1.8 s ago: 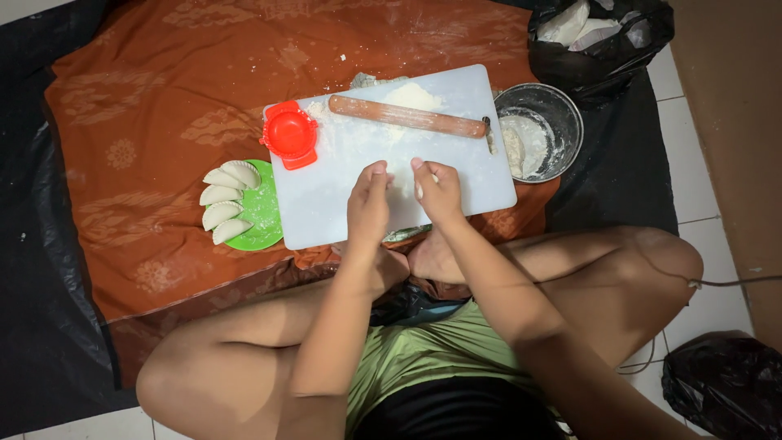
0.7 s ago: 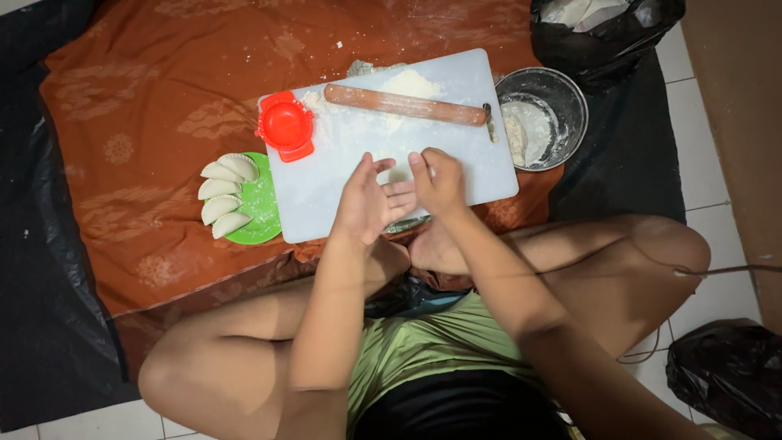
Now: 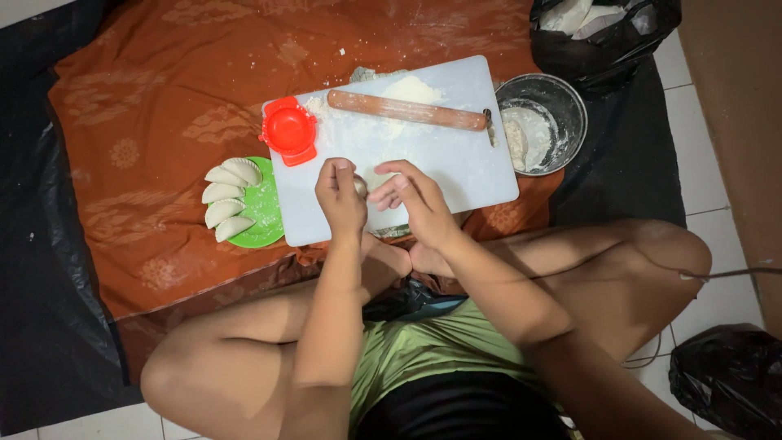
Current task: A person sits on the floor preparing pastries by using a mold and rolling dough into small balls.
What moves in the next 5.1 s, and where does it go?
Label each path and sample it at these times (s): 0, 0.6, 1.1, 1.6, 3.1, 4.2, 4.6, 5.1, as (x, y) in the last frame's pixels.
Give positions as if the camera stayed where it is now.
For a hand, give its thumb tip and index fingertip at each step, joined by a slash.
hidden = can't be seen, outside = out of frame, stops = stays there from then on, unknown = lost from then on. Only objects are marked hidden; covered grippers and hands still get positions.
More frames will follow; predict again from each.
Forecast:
small white dough ball: (358, 186) (408, 188) (416, 182) (349, 193) (367, 193) (338, 170) (372, 181) (432, 177)
left hand: (344, 163)/(358, 172) (361, 165)/(374, 152) (372, 164)/(389, 152) (341, 159)/(352, 182) (354, 163)/(372, 184) (348, 152)/(348, 158) (350, 154)/(379, 161) (397, 171)/(400, 165)
right hand: (401, 175)/(377, 172) (405, 170)/(396, 177) (431, 143)/(412, 176) (415, 188)/(377, 184) (409, 179)/(388, 173) (379, 175)/(365, 143) (390, 190)/(370, 169) (404, 164)/(417, 189)

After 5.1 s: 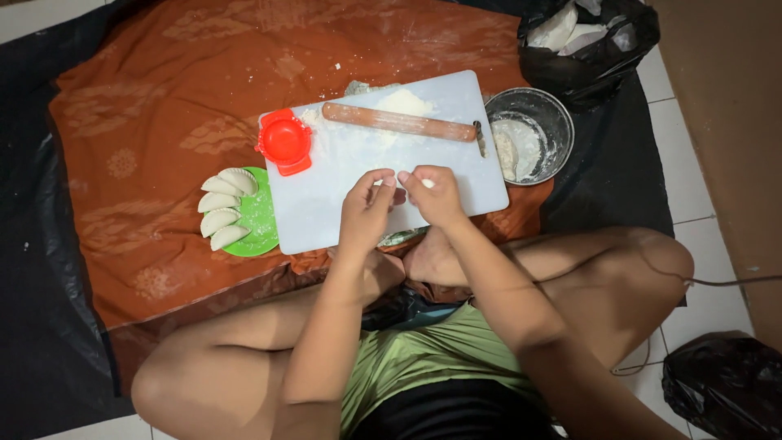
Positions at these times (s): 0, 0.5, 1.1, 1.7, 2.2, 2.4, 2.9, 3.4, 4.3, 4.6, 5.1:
small white dough ball: (426, 186) (345, 201) (434, 185) (356, 185) (359, 179) (391, 165) (384, 157) (325, 179) (367, 194) (331, 205) (394, 212)
left hand: (393, 179)/(395, 174) (337, 176)/(352, 198) (387, 180)/(402, 175) (334, 155)/(358, 172) (317, 136)/(350, 143) (328, 133)/(355, 132) (340, 158)/(350, 143) (303, 149)/(329, 166) (319, 195)/(336, 184) (337, 184)/(343, 189) (367, 179)/(382, 174)
right hand: (399, 173)/(412, 197) (385, 192)/(370, 187) (426, 161)/(432, 176) (390, 163)/(375, 158) (358, 185)/(341, 165) (373, 137)/(374, 159) (392, 121)/(376, 138) (332, 151)/(329, 148) (381, 160)/(364, 182) (383, 195)/(363, 181) (397, 203)/(384, 202)

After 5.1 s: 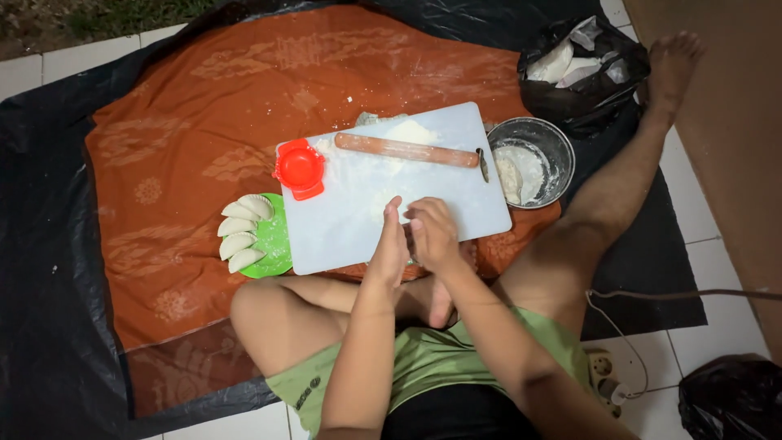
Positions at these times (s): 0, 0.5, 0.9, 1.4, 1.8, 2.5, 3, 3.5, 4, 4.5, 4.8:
small white dough ball: (413, 227) (444, 213) (381, 202) (425, 209) (428, 203) (396, 212) (454, 199) (370, 212) (441, 214) (370, 213) (387, 216)
left hand: (389, 196)/(402, 190) (397, 198)/(402, 193) (366, 182)/(381, 189) (414, 186)/(403, 182) (417, 186)/(421, 181) (380, 176)/(390, 182) (411, 184)/(416, 178) (353, 183)/(373, 199) (398, 187)/(405, 190) (350, 190)/(367, 200) (351, 193)/(387, 202)
right hand: (417, 218)/(404, 217) (432, 197)/(440, 195) (429, 198)/(402, 195) (434, 185)/(414, 205) (457, 179)/(429, 186) (414, 215)/(391, 196) (455, 175)/(458, 178) (425, 214)/(397, 197) (419, 201)/(435, 213) (426, 210)/(400, 185) (420, 228)/(390, 204)

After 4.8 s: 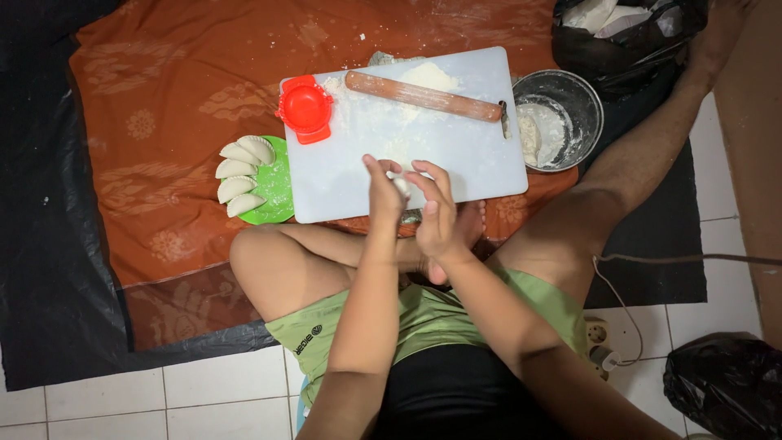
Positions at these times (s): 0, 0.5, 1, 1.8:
small white dough ball: (398, 185) (460, 182) (377, 176) (453, 187)
left hand: (362, 158)/(399, 169) (421, 159)/(425, 160) (385, 155)/(391, 169) (427, 170)/(426, 160)
right hand: (436, 200)/(404, 172) (444, 165)/(454, 165) (452, 174)/(423, 156) (477, 165)/(454, 173)

